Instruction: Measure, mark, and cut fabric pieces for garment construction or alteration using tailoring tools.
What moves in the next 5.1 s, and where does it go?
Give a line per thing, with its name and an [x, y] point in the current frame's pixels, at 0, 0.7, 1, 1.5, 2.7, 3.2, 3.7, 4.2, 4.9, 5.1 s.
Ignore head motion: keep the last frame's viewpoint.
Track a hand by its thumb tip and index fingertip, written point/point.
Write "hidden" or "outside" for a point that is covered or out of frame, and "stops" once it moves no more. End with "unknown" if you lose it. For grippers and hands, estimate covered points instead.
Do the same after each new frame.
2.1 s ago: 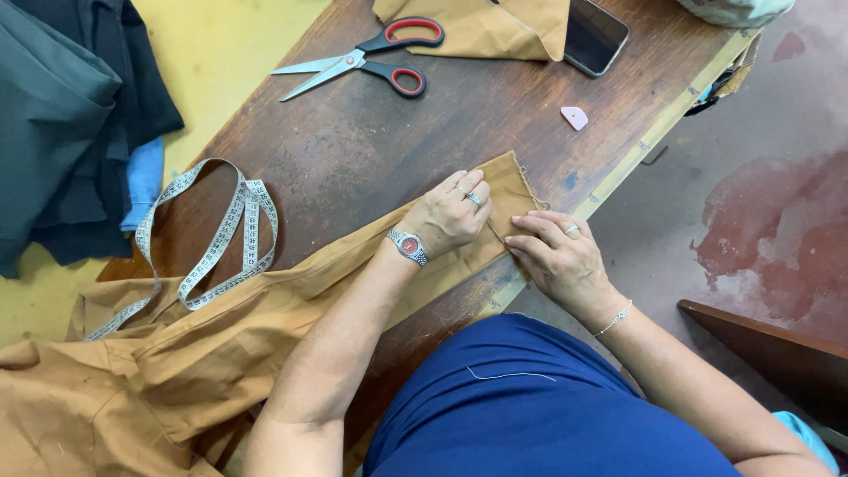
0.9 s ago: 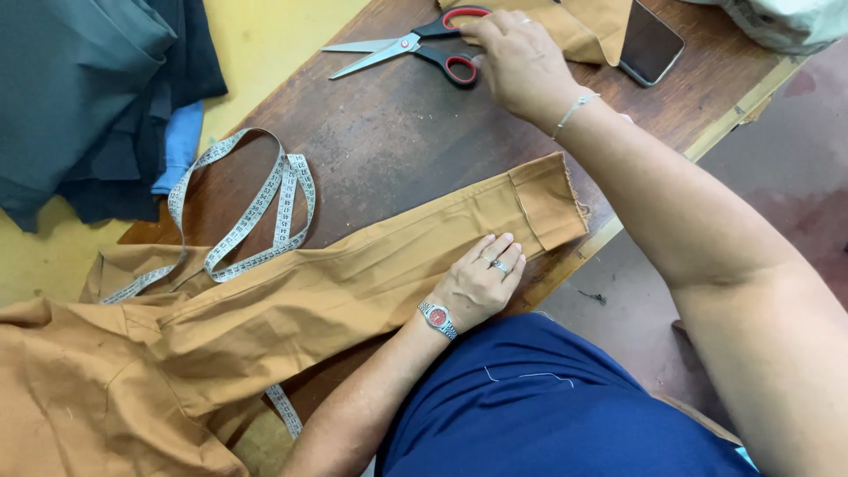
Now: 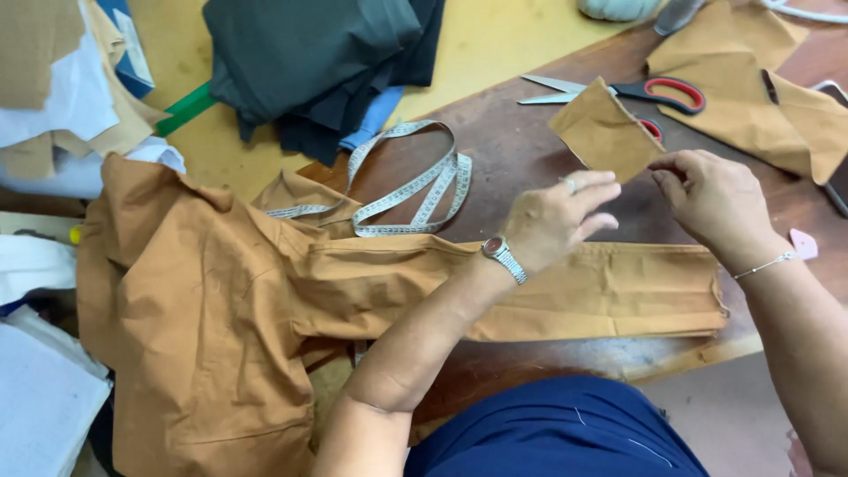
white measuring tape: [431, 183] [419, 192] [430, 207] [447, 207] [434, 209] [432, 207] [434, 207] [433, 205] [453, 194] [453, 194]
pink tailor's chalk: [803, 244] [803, 244] [803, 244] [803, 244] [767, 243] [704, 257] [653, 252] [683, 235] [802, 337] [809, 345]
left hand: [607, 214]/[612, 190] [388, 172]/[401, 169] [461, 243]/[447, 244] [625, 290]/[615, 289] [639, 257]/[623, 268] [629, 254]/[608, 254] [631, 255]/[609, 250] [630, 255]/[610, 254] [639, 310]/[618, 312] [638, 309]/[618, 312]
right hand: [660, 173]/[654, 168] [498, 251]/[488, 208] [529, 298]/[530, 293] [651, 301]/[650, 294] [761, 248]/[774, 250] [701, 264]/[716, 258] [652, 256]/[659, 247] [687, 237]/[694, 229] [808, 340]/[799, 336] [818, 346]/[806, 344]

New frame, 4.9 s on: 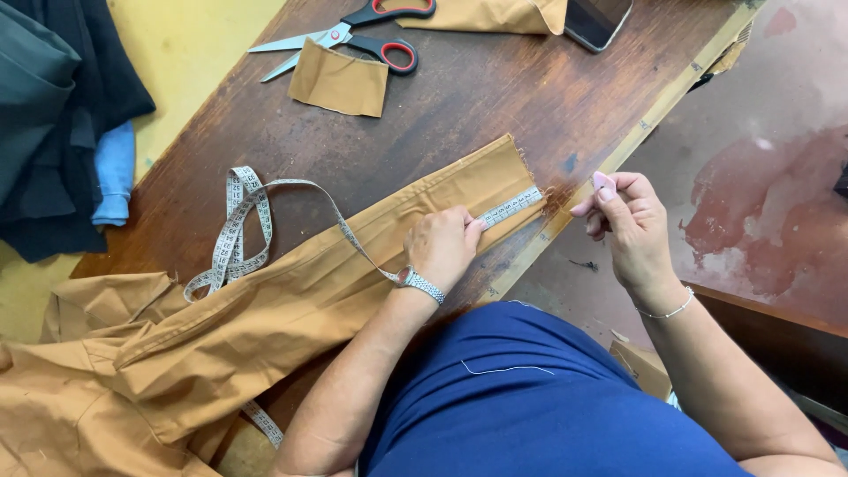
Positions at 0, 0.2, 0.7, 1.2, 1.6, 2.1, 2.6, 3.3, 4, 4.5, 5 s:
pink tailor's chalk: [603, 183] [611, 187] [594, 192] [585, 192] [579, 193] [572, 194] [543, 203] hidden hidden [589, 169] [592, 171]
left hand: [483, 225]/[469, 235] [481, 225]/[469, 235] [482, 225]/[469, 237] [483, 254]/[467, 244] [484, 253]/[468, 243] [492, 242]/[478, 225] [511, 221]/[503, 217] [524, 220]/[517, 224] [470, 222]/[452, 219] [517, 227]/[523, 232] [483, 216]/[478, 235]
right hand: [606, 184]/[601, 183] [615, 185]/[609, 186] [596, 192]/[595, 191] [541, 221]/[544, 212] [543, 217]/[550, 217] [559, 210]/[562, 203] [536, 225]/[533, 216] [534, 226]/[531, 203] [550, 209]/[557, 199] [572, 186]/[576, 177] [592, 182]/[582, 177]

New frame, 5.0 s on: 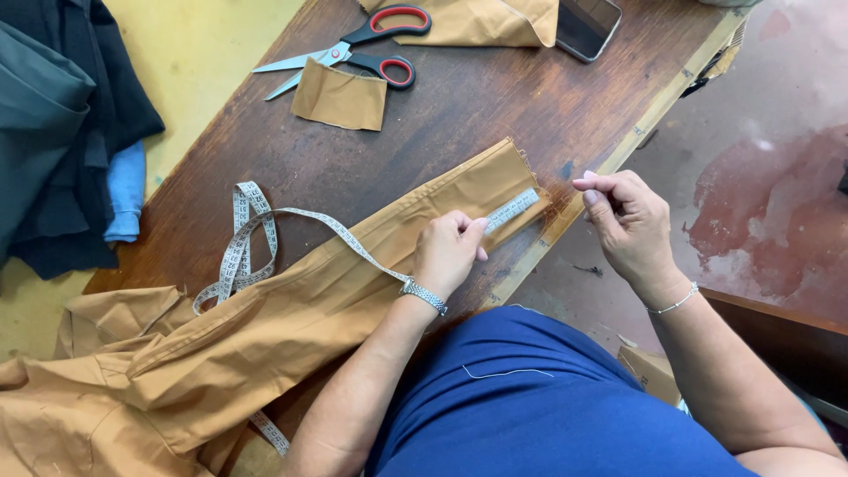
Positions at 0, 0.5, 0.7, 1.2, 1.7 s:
pink tailor's chalk: [588, 178] [581, 185] [571, 202] [521, 243] hidden
right hand: [589, 188]/[579, 184] [581, 196]/[570, 189] [564, 209]/[572, 187] [523, 248]/[527, 238] [508, 240]/[510, 235]

